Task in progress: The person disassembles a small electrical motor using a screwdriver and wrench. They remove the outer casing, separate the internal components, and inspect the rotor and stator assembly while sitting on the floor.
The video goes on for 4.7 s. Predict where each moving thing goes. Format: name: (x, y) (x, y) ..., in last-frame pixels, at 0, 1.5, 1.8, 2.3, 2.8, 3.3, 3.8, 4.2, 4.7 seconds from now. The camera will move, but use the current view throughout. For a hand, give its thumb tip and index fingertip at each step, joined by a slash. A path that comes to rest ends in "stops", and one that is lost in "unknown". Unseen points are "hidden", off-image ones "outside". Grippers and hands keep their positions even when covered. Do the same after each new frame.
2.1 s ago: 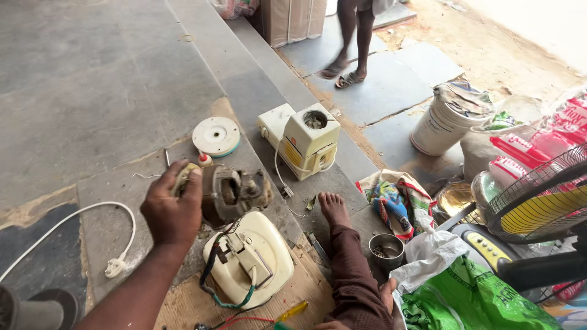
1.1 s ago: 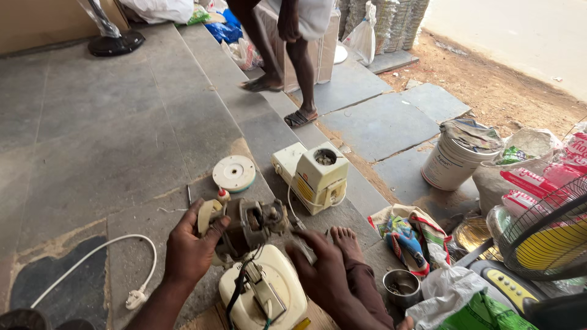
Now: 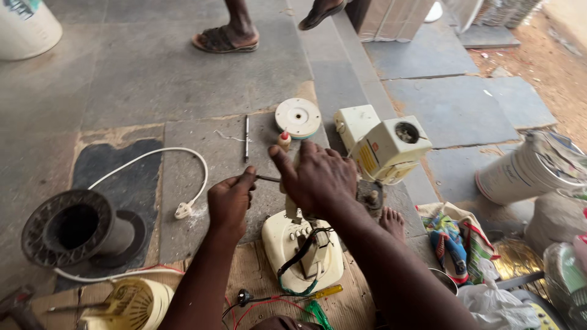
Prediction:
fan motor on cream base: (335, 194) (334, 191) (324, 190) (319, 195) (315, 194) (321, 188) (320, 186) (334, 193) (334, 178)
long screwdriver with green handle and yellow shaft: (317, 315) (317, 315) (317, 315) (317, 315) (406, 310) (496, 316) (454, 275) (442, 267) (441, 251)
left hand: (250, 169)/(254, 182) (311, 126)/(311, 135) (324, 151)/(301, 152) (315, 161)/(293, 157) (312, 161)/(288, 151) (317, 154)/(296, 148) (314, 150)/(294, 143) (333, 163)/(323, 160) (321, 192)/(332, 156)
right hand: (273, 148)/(303, 161) (314, 146)/(322, 118) (410, 210)/(413, 195) (373, 217)/(376, 210) (439, 292)/(440, 262) (373, 214)/(374, 208) (537, 304)/(543, 303) (531, 287)/(537, 287) (553, 292)/(548, 283)

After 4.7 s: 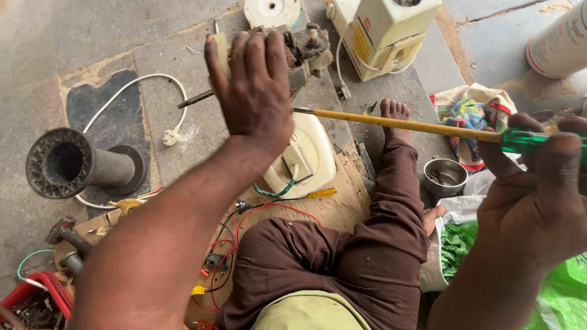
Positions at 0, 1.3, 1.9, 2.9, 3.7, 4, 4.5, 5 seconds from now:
fan motor on cream base: (284, 60) (278, 72) (276, 71) (275, 62) (268, 66) (265, 63) (268, 65) (271, 62)
long screwdriver with green handle and yellow shaft: (454, 131) (431, 120) (418, 129) (426, 86) outside (474, 93) (424, 104) (429, 92)
left hand: (278, 83)/(268, 27) (279, 104)/(269, 52) (276, 97)/(266, 50) (278, 103)/(262, 45) (271, 103)/(258, 36) (271, 104)/(258, 39) (270, 100)/(259, 38) (273, 99)/(261, 35)
right hand: (562, 151)/(559, 141) (539, 156)/(537, 149) (527, 169)/(541, 158) (581, 132)/(564, 115) outside (581, 124)/(568, 119) (553, 98)/(526, 93) (445, 102)/(461, 86)

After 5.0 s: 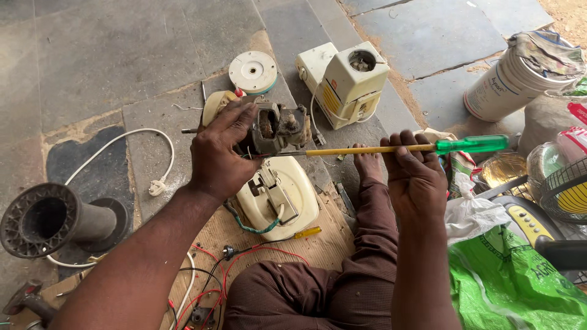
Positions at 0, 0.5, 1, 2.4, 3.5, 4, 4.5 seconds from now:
long screwdriver with green handle and yellow shaft: (393, 148) (394, 151) (396, 154) (408, 157) (396, 169) (317, 176) (308, 175)
right hand: (406, 151)/(417, 138) (399, 157)/(418, 139) (400, 158)/(414, 142) (407, 159)/(423, 141) (404, 163)/(425, 145) (284, 172)/(287, 162) (285, 161)/(292, 157)

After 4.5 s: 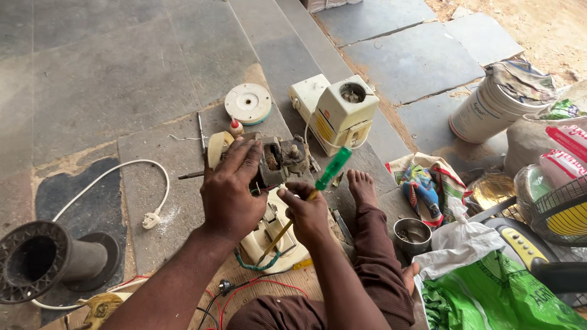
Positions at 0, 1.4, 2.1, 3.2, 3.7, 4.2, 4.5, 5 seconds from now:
long screwdriver with green handle and yellow shaft: (305, 204) (299, 203) (302, 208) (303, 202) (309, 213) (301, 198) (302, 201) (346, 218)
right hand: (281, 191)/(288, 187) (276, 191)/(280, 194) (282, 191)/(284, 196) (284, 187)/(293, 192) (284, 191)/(291, 193) (274, 202)/(275, 198) (276, 191)/(281, 190) (341, 188)/(350, 190)

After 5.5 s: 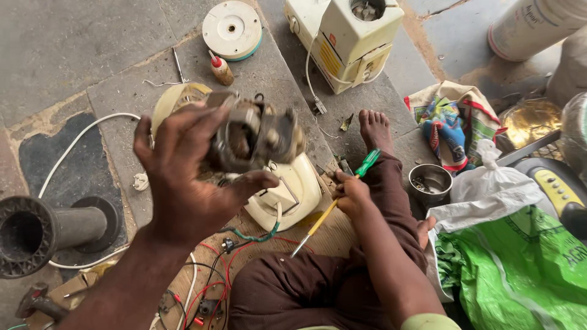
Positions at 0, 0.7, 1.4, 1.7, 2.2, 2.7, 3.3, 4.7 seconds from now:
fan motor on cream base: (234, 135) (227, 151) (229, 161) (230, 165) (216, 174) (216, 173) (215, 177) (218, 179)
long screwdriver with green handle and yellow shaft: (335, 204) (394, 178) (537, 222) (473, 215) (429, 215) (378, 251) (360, 251) (373, 251)
left hand: (276, 183)/(225, 112) (233, 140)/(210, 111) (257, 156)/(235, 113) (264, 156)/(242, 116) (245, 164)/(233, 131) (242, 159)/(231, 125) (241, 161)/(230, 129) (242, 150)/(229, 125)
right hand: (338, 173)/(338, 173) (412, 145)/(399, 147) (361, 129)/(359, 120) (370, 130)/(371, 121) (492, 296)/(483, 262) (460, 323)/(449, 288) (428, 311)/(418, 280) (449, 322)/(440, 285)

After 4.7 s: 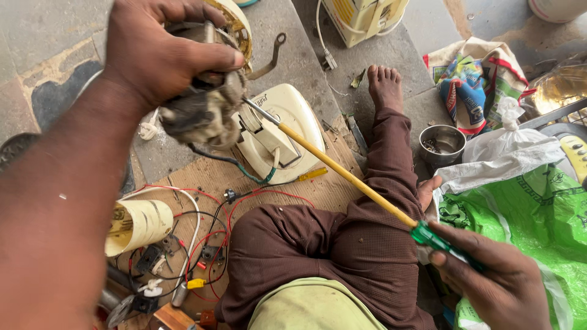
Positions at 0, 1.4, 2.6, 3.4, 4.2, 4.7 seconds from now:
fan motor on cream base: (206, 92) (242, 64) (247, 49) (250, 52) (253, 48) (256, 43)
long screwdriver with green handle and yellow shaft: (371, 193) (393, 163) (424, 99) (429, 117) (428, 89) (438, 82)
left hand: (234, 59)/(220, 28) (254, 27)/outside (249, 20)/(203, 9) (252, 19)/(204, 4) (252, 14)/(202, 4) (255, 16)/(206, 9)
right hand: (439, 264)/(436, 230) (464, 206)/(462, 190) (563, 120)/(531, 121) (538, 165)/(542, 158) (435, 85)/(443, 83) (426, 73)/(435, 63)

